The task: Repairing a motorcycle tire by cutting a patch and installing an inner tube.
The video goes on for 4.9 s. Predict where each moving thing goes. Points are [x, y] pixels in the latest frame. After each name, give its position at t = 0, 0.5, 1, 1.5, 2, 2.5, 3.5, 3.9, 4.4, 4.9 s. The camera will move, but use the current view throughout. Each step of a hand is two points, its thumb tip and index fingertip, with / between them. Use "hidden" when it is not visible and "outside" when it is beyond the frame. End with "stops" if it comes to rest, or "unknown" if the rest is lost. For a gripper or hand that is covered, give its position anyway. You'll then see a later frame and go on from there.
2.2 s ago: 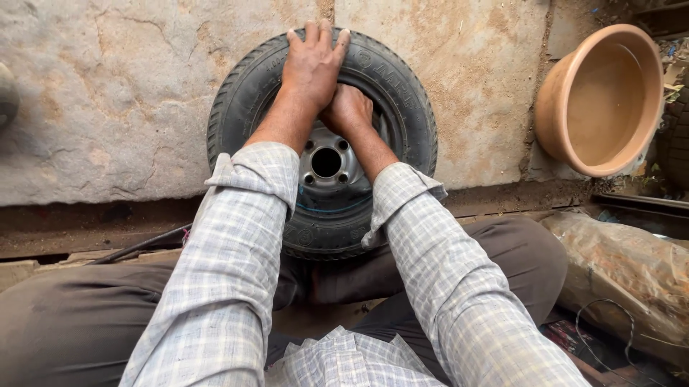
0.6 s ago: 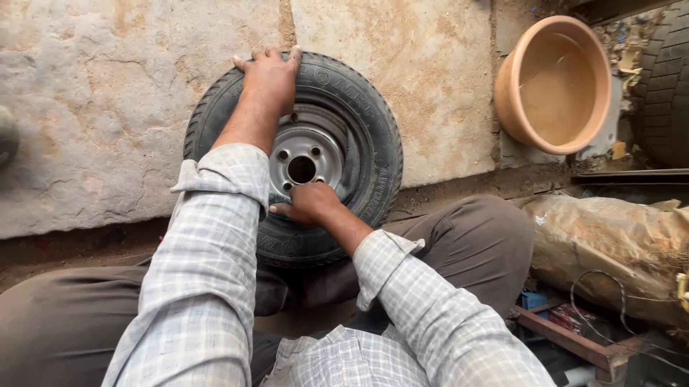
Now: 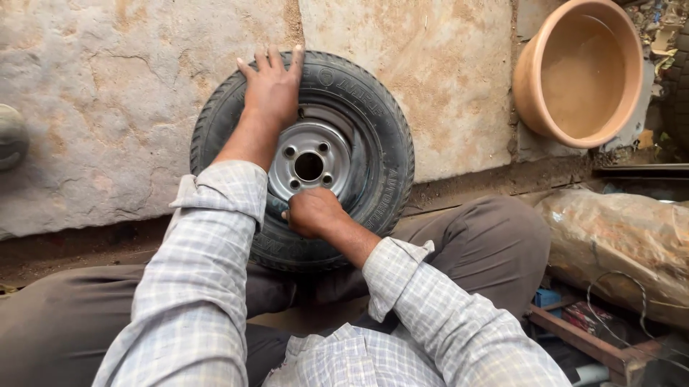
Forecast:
small black tire on silver rim: [303, 160] [319, 157] [290, 167] [303, 179] [308, 176] [313, 173] [309, 170] [316, 169] [314, 164] [323, 167]
black inner tube with blue stripe: [280, 206] [301, 209] [291, 210] [286, 216] [289, 213] [291, 207] [288, 207] [290, 202] [305, 209] [308, 211]
left hand: [282, 96]/[294, 44] [284, 192]/[283, 179] [359, 253]/[337, 214] [370, 264]/[338, 227] [372, 261]/[338, 223] [373, 257]/[345, 231] [370, 260]/[343, 233] [370, 257]/[344, 222] [297, 267]/[305, 207] [304, 279]/[311, 215]
right hand: [282, 216]/[301, 218] [315, 216]/[314, 207] [373, 162]/[359, 154] [355, 179]/[356, 173] [356, 180]/[360, 170] [356, 191]/[361, 181] [363, 206]/[368, 198] [352, 205]/[361, 200] [335, 209]/[339, 202] [327, 198]/[347, 212]

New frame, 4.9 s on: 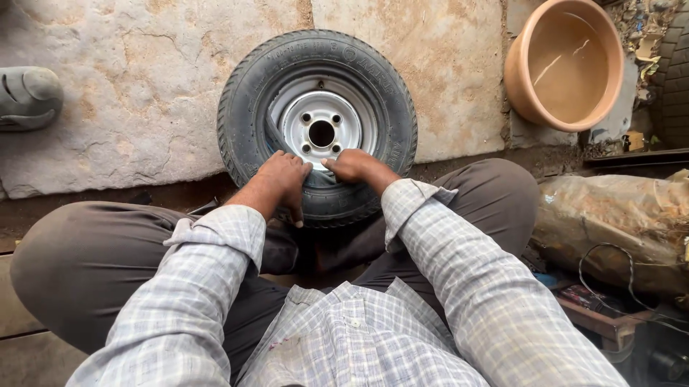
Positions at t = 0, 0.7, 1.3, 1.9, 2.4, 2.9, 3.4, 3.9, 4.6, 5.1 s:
small black tire on silver rim: [317, 128] [311, 126] [323, 120] [310, 135] [315, 143] [313, 131] [311, 127] [311, 131] [318, 138] [318, 143]
black inner tube with blue stripe: [301, 170] [273, 154] [283, 144] [272, 146] hidden hidden hidden hidden hidden hidden
left hand: [295, 226]/[304, 169] [298, 236]/[300, 197] [315, 214]/[309, 175] [312, 232]/[302, 189] [315, 239]/[301, 203] [316, 239]/[302, 208] [309, 240]/[304, 209] [308, 235]/[298, 208] [310, 235]/[296, 198] [312, 238]/[305, 193]
right hand: [320, 162]/[339, 180] [303, 181]/[319, 184] [310, 151]/[329, 184] [288, 145]/[287, 166] [268, 165]/[279, 182] [277, 107]/[271, 128] [289, 91]/[255, 119] [267, 107]/[263, 149] [253, 133]/[270, 161] [263, 143]/[276, 175]

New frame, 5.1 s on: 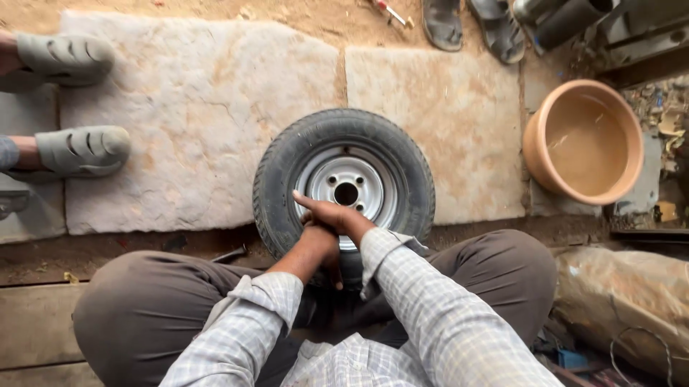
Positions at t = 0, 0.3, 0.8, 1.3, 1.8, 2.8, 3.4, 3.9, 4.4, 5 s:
small black tire on silver rim: [344, 196] [336, 192] [334, 182] [331, 183] [334, 182] [336, 184] [340, 185] [334, 176] [418, 164] [429, 153]
left hand: [335, 288]/[329, 241] [332, 279]/[338, 219] [333, 256]/[331, 249] [318, 272]/[310, 247] [310, 271]/[310, 255] [308, 253]/[310, 242] [262, 178]/[239, 177] [225, 152]/[247, 168] [387, 133]/[378, 147] [367, 120]/[357, 142]
right hand: [295, 194]/[303, 222] [313, 195]/[312, 215] [339, 236]/[341, 236] [336, 245]/[338, 248] [329, 262]/[323, 259] [326, 260]/[311, 256] [309, 242]/[315, 243] [323, 185]/[316, 199] [478, 156]/[422, 136] [468, 179]/[414, 142]

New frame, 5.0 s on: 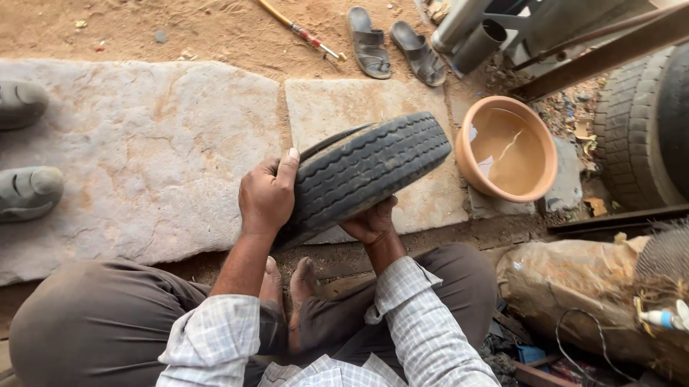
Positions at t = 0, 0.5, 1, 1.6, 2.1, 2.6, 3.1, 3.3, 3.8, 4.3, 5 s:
small black tire on silver rim: [357, 178] [344, 176] [329, 172] [324, 154] [327, 151] [321, 156] [332, 159] [334, 155] stops
left hand: [292, 152]/[288, 173] [274, 155]/[276, 172] [241, 151]/[247, 172] [268, 117]/[259, 114] [269, 123]/[261, 120] [266, 128]/[254, 121] [286, 124]/[273, 120] [285, 119]/[276, 114] [281, 113]/[273, 112] [286, 115]/[280, 113] [282, 111]/[272, 109]
right hand: [396, 199]/[345, 167] [385, 204]/[327, 169] [349, 181]/[314, 159] [339, 159]/[308, 137] [361, 150]/[331, 124] [378, 155]/[318, 121] [370, 159]/[325, 128] [369, 157]/[331, 128] [372, 154]/[329, 125] [370, 160]/[331, 127] [361, 148]/[332, 125]

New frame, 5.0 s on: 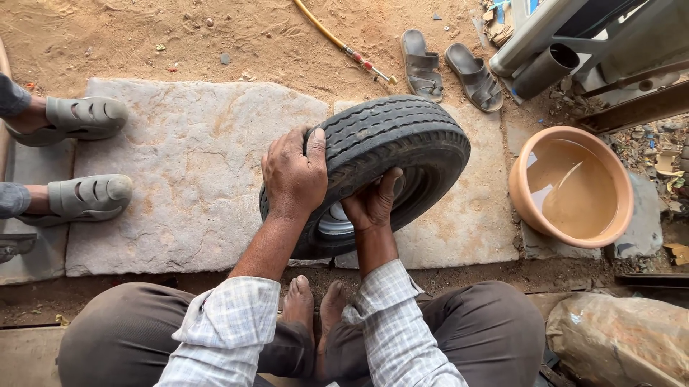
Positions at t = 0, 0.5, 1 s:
right hand: [397, 172]/[370, 148] [408, 177]/[377, 149] [412, 191]/[364, 150]

